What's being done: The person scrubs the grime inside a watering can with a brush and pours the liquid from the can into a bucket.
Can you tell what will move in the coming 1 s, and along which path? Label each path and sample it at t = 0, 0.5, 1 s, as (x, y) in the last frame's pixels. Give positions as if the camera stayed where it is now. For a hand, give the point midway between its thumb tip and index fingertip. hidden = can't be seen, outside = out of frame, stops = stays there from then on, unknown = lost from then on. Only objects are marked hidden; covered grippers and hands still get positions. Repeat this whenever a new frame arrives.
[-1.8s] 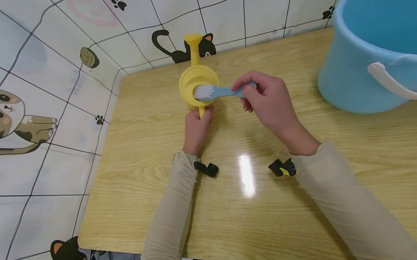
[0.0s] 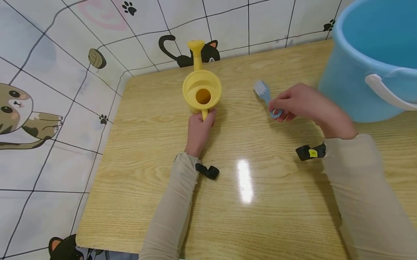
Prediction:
blue scrub brush: (268, 100) (273, 102) (276, 106)
right hand: (273, 107) (277, 116) (283, 124)

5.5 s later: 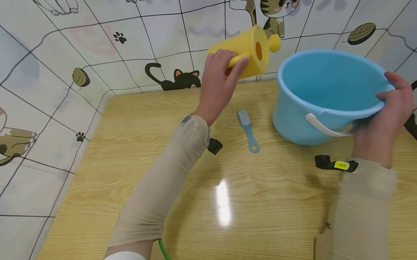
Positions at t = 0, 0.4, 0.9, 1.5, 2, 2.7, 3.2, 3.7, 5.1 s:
yellow watering can: hidden (261, 50) (277, 46) (289, 46) (293, 45) stops

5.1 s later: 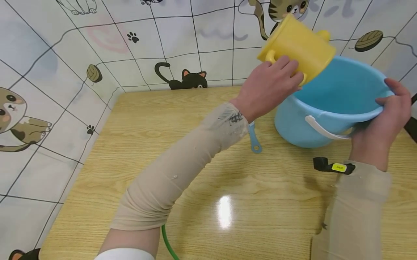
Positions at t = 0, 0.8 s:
yellow watering can: (298, 48) (291, 53)

